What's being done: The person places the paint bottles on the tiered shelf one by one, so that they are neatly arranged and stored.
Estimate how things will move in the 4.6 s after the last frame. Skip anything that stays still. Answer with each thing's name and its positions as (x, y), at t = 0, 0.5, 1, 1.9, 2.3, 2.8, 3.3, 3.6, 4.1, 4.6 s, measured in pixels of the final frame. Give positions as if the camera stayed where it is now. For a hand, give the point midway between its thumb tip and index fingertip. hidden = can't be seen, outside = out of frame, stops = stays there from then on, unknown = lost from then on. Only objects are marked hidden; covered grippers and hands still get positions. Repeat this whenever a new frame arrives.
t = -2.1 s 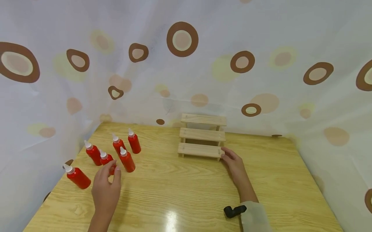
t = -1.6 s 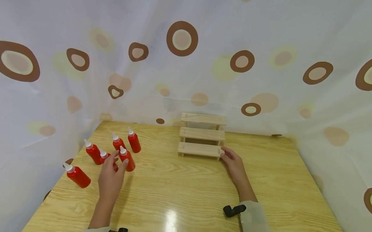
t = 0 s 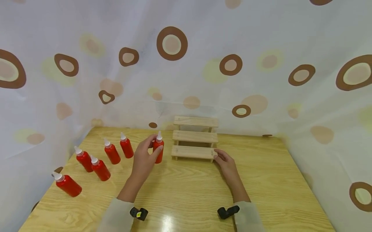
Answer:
red paint bottle with white nozzle: (158, 150) (178, 140) (196, 125) (208, 113) stops
left hand: (166, 140) (186, 130) (203, 114) (214, 102) (214, 103) (206, 107) (185, 120) (173, 132) (145, 145) (109, 161)

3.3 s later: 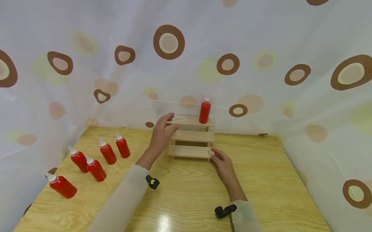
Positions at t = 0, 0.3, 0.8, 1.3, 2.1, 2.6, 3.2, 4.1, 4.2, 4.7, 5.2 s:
red paint bottle with white nozzle: (96, 170) (96, 170) (96, 170) (96, 170) (97, 169) (98, 170) (119, 165) (161, 139) (166, 134) (182, 117) (188, 109)
left hand: (182, 119) (170, 132) (141, 145) (105, 161) (100, 158) (103, 157) (122, 151) (166, 127) (170, 123) (188, 105) (193, 98)

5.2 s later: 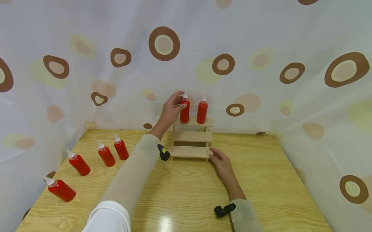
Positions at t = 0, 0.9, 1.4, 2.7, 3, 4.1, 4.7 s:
red paint bottle with white nozzle: (106, 155) (106, 155) (106, 155) (106, 155) (106, 155) (105, 156) (129, 149)
left hand: (190, 99) (183, 101) (169, 112) (111, 147) (110, 146) (109, 145) (134, 139)

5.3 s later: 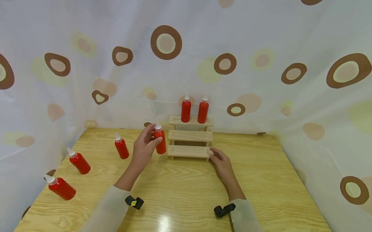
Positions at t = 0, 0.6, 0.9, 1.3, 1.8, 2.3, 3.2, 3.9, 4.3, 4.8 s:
red paint bottle with white nozzle: (160, 140) (190, 131) (199, 127) (202, 125) stops
left hand: (165, 130) (197, 121) (205, 117) (209, 118) (208, 119) (192, 126) (140, 140) (124, 140) (127, 140) (128, 140)

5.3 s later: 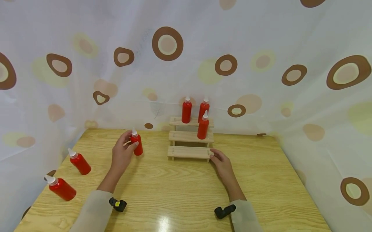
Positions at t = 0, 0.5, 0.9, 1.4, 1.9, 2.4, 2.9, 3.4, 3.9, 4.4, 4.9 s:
red paint bottle with white nozzle: (137, 144) (157, 134) (174, 130) (184, 126) stops
left hand: (142, 135) (162, 126) (178, 122) (189, 118) (191, 119) (180, 124) (156, 141) (126, 160) (91, 176) (62, 182) (63, 178)

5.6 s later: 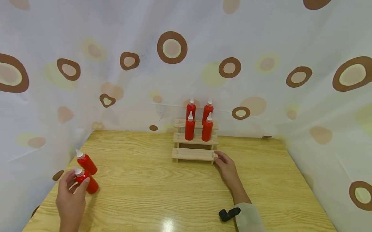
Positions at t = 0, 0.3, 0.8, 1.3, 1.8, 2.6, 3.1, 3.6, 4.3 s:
red paint bottle with white nozzle: (87, 181) (111, 170) (151, 159) (182, 151) (201, 147) (206, 145) stops
left hand: (90, 170) (116, 161) (156, 151) (188, 142) (207, 138) (213, 138) (198, 140) (160, 146) (97, 157)

